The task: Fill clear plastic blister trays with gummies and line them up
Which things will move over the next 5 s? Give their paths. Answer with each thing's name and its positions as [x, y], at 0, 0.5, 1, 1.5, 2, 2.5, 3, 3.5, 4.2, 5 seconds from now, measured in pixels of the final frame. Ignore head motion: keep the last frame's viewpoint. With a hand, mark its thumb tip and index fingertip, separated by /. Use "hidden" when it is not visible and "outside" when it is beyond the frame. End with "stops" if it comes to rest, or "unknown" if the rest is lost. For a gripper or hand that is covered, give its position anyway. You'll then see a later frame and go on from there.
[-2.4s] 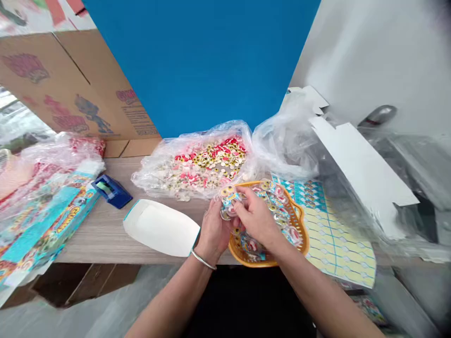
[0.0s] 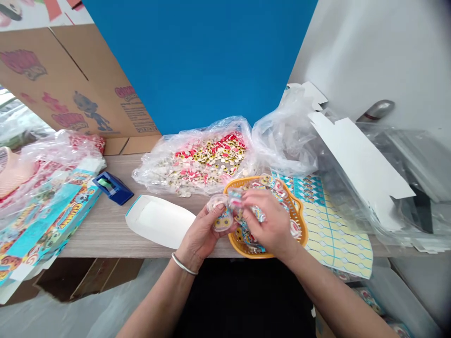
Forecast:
white cardboard display box: [161, 222] [161, 222] [161, 222] [175, 226] [198, 218] [200, 224] [203, 224] [186, 223] [192, 223] [192, 223]
stack of gummy blister packs: [221, 214] [203, 224] [144, 225] [157, 227] [161, 225] [161, 224] [161, 224] [158, 229] stops
gummy blister pack: [236, 200] [204, 217] hidden hidden hidden hidden hidden hidden hidden hidden
left hand: [226, 207]/[225, 201] [205, 207]/[210, 208] [142, 220]/[146, 213] [139, 210]/[140, 208] [151, 237]/[154, 228] [153, 232]/[150, 220] [153, 230]/[153, 220] [156, 225]/[147, 211] [241, 202]/[245, 203] [131, 221]/[132, 219]
right hand: [247, 209]/[240, 205] [216, 237]/[197, 233] [133, 243]/[151, 207] [144, 225]/[157, 217] [158, 231]/[170, 222] [164, 229]/[168, 233] [160, 233]/[169, 221] [227, 203]/[225, 197] [280, 179]/[276, 176] [159, 224]/[162, 222]

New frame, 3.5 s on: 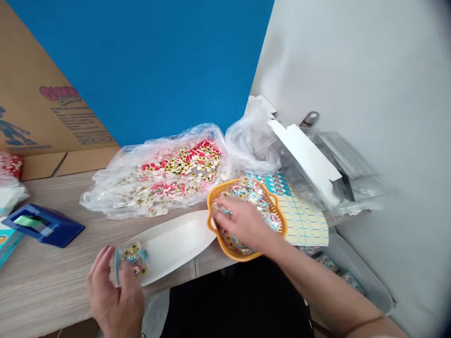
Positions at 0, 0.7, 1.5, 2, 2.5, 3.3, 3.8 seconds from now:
white cardboard display box: [168, 245] [177, 244] stops
gummy blister pack: hidden hidden [88, 271] [97, 266] [138, 290] [166, 286] [163, 247]
left hand: [131, 260]/[115, 244] [228, 208]/[231, 207] [90, 265]/[91, 262] [102, 259]/[101, 256] unknown
right hand: [217, 212]/[212, 206] [258, 179]/[254, 177] [133, 257]/[137, 253] [147, 262]/[143, 255] [150, 306]/[146, 298] [175, 298]/[168, 296] [173, 246]/[168, 239]

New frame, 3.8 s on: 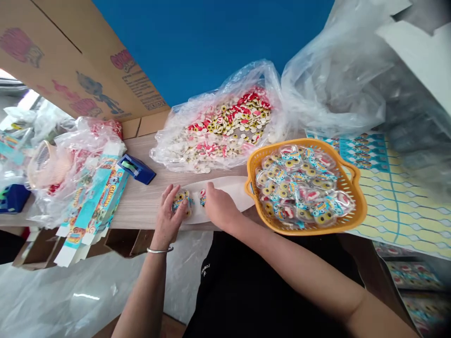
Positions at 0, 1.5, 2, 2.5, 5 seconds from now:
right hand: [211, 199]/[207, 193] [200, 230]/[213, 213] unknown

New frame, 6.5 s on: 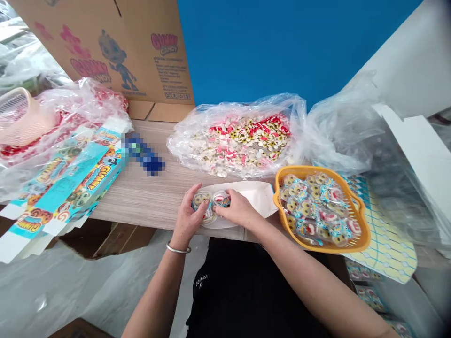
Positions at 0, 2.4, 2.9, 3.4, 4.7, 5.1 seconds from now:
gummy blister pack: hidden hidden [340, 225] [324, 221] hidden hidden
right hand: [218, 208]/[223, 199] [309, 179]/[309, 182] [340, 228]/[337, 218] [314, 225]/[319, 218] [319, 209]/[313, 199] [334, 200]/[329, 203]

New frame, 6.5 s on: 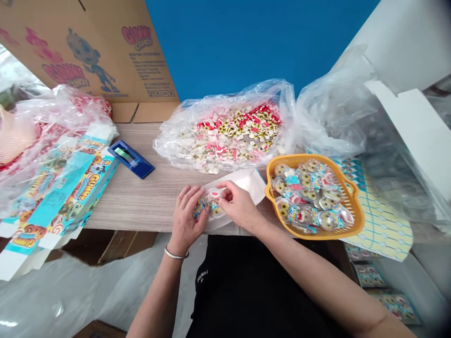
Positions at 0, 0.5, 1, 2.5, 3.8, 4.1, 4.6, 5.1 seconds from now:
gummy blister pack: [216, 199] [213, 205] [203, 197] [215, 203] [214, 207] stops
left hand: [206, 208]/[206, 191] [207, 208]/[208, 195] [205, 206]/[205, 188] [208, 207]/[213, 188] [212, 203]/[214, 188] stops
right hand: [219, 200]/[215, 189] [218, 203]/[218, 197] [208, 198]/[216, 195] [204, 234]/[218, 201] [298, 179]/[300, 178] [293, 185]/[295, 176] [295, 183]/[294, 174] [303, 191]/[296, 187]

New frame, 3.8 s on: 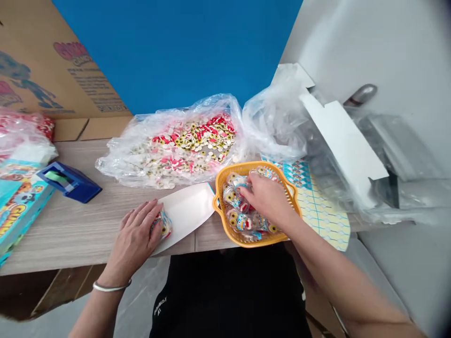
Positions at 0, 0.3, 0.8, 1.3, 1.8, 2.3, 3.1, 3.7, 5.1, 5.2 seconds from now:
gummy blister pack: hidden hidden hidden [242, 198] [240, 198] [223, 194] [171, 213] stops
right hand: [242, 189]/[247, 187] [240, 194]/[242, 186] [242, 192]/[243, 183] [250, 200]/[245, 195] [240, 204]/[241, 189] [215, 205]/[224, 203] [179, 212]/[179, 208] [214, 217]/[217, 216] [241, 193]/[239, 184] [237, 190]/[236, 184]

